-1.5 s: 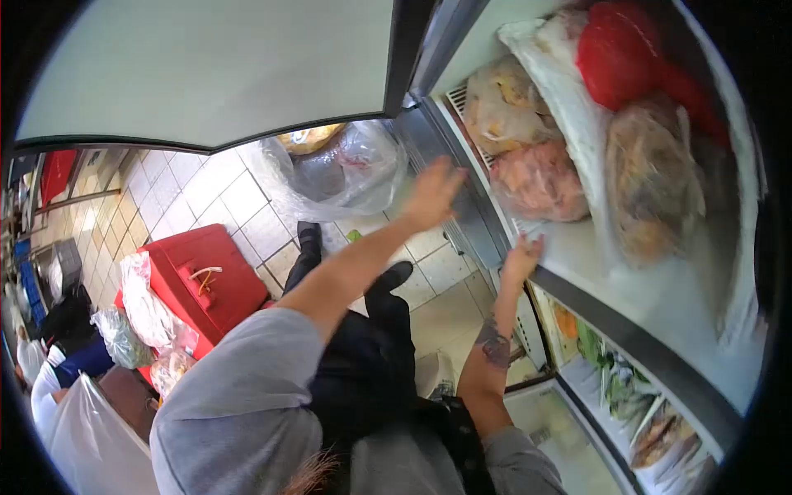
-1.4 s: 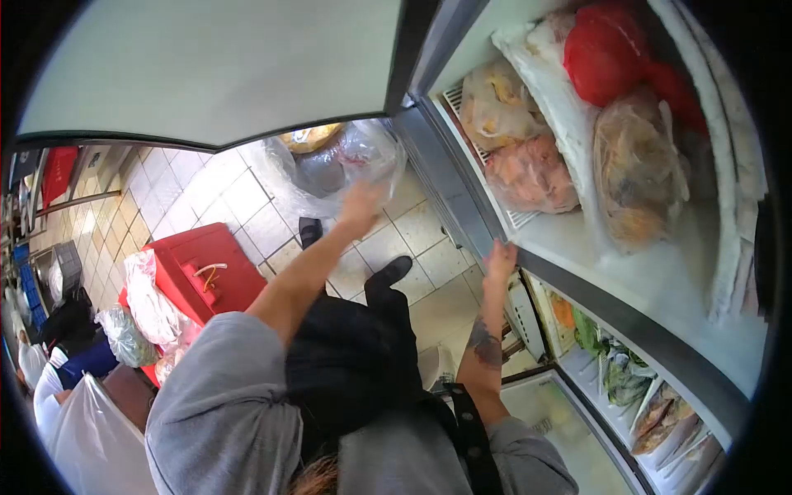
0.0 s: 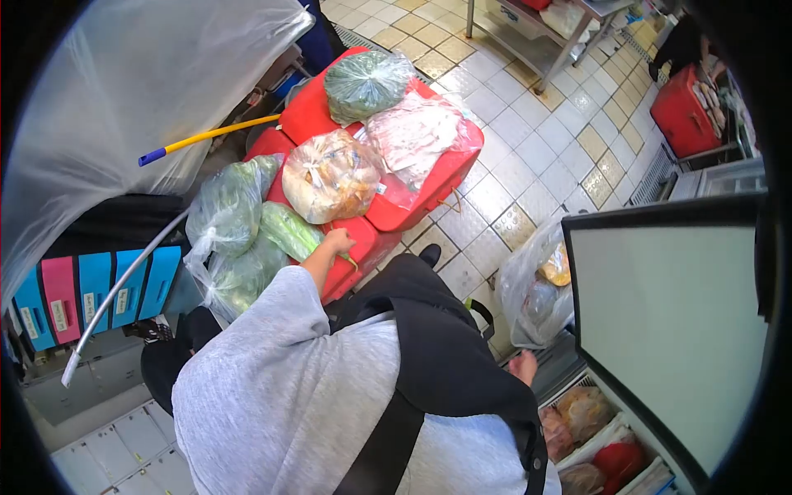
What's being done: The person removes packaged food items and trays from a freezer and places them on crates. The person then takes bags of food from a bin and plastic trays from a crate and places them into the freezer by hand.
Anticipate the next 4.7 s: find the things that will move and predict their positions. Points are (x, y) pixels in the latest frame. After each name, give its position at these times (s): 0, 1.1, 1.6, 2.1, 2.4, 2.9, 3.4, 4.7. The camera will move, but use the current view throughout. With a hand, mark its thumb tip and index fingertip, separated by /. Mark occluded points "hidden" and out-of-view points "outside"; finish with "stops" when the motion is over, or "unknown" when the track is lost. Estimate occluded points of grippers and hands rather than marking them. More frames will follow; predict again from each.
knotted clear bag of brownish meat: (332, 176) (330, 173) (348, 167) (412, 233) (515, 345) (574, 492) (571, 479) hidden
left hand: (355, 243)/(348, 236) (328, 166)/(317, 175) (366, 166)/(369, 172) (413, 217)/(409, 215) (504, 359)/(505, 346) outside (578, 476)/(603, 466) outside
right hand: (524, 351)/(524, 350) (484, 223)/(486, 224) (521, 308)/(519, 306) (473, 322)/(473, 320) (497, 367)/(485, 348) (545, 477)/(557, 467) (550, 488)/(556, 484) outside

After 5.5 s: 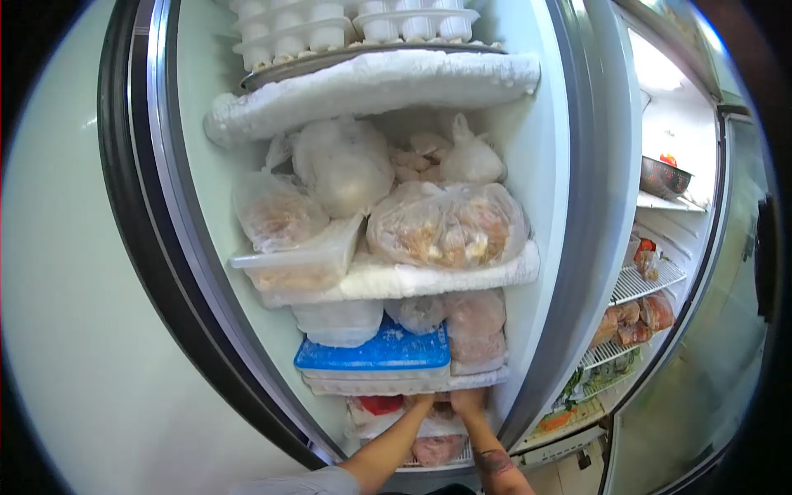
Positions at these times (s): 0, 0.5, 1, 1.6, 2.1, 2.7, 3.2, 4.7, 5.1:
stack of white plastic trays: (415, 22) (415, 22) (415, 22) (415, 22) (415, 22) (415, 22) (403, 23) outside outside
left hand: (432, 377)/(419, 367) (431, 373)/(416, 361) (448, 443)/(441, 443) (449, 487)/(456, 487) outside outside (315, 481)/(315, 460) outside unknown
right hand: (449, 379)/(460, 366) (445, 388)/(458, 371) (466, 466)/(467, 454) outside outside (503, 29)/(505, 5) (438, 12)/(437, 2) outside unknown

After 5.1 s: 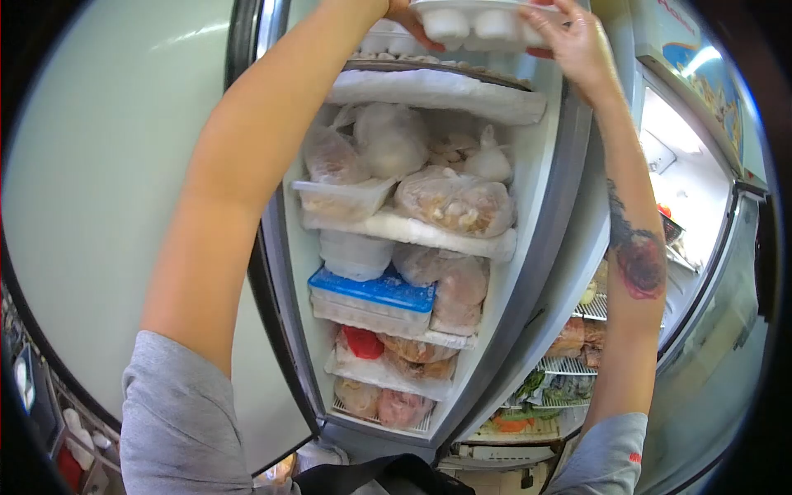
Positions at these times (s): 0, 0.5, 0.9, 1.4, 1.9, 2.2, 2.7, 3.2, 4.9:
stack of white plastic trays: (480, 22) (301, 318) outside hidden hidden hidden hidden hidden hidden
left hand: outside (202, 168)/(216, 162) outside unknown
right hand: (528, 5)/(527, 11) (511, 176)/(508, 141) (336, 486)/(319, 470) outside unknown

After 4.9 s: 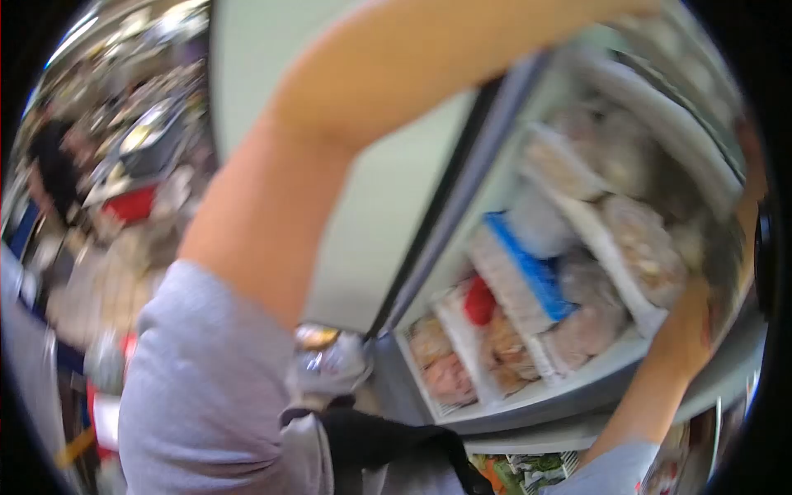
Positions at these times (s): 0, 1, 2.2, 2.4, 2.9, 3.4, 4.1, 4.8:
stack of white plastic trays: hidden (93, 399) (97, 421) stops

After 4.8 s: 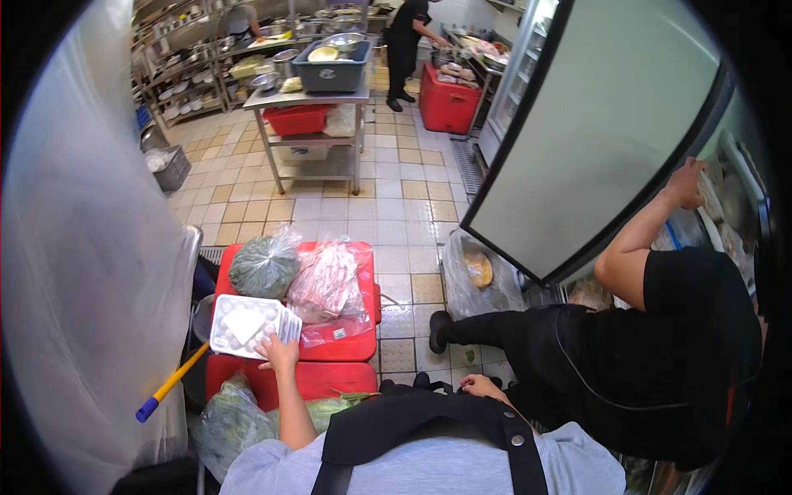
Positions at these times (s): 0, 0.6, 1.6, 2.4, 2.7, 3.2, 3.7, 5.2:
left hand: (293, 343)/(272, 334) (296, 345)/(273, 332) (484, 334)/(481, 316) (562, 275)/(558, 261) (666, 199)/(666, 192) unknown

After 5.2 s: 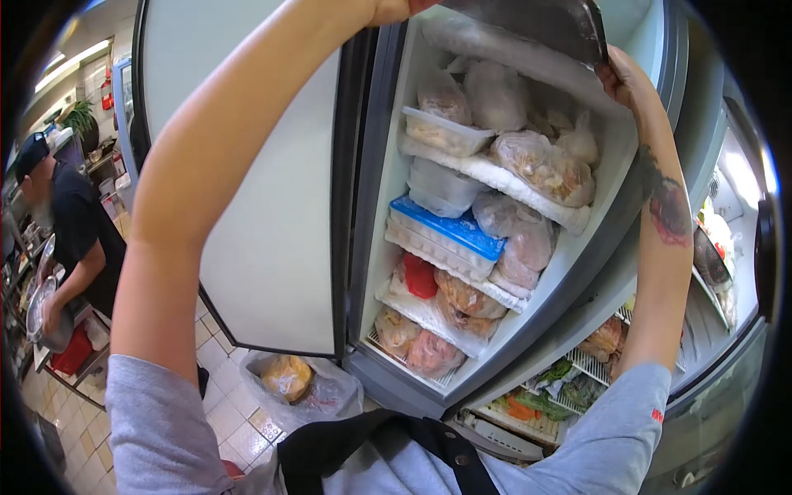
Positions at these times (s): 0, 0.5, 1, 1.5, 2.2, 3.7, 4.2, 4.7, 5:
metal tray of white rolls: hidden (402, 74) (307, 395) outside outside outside outside stops

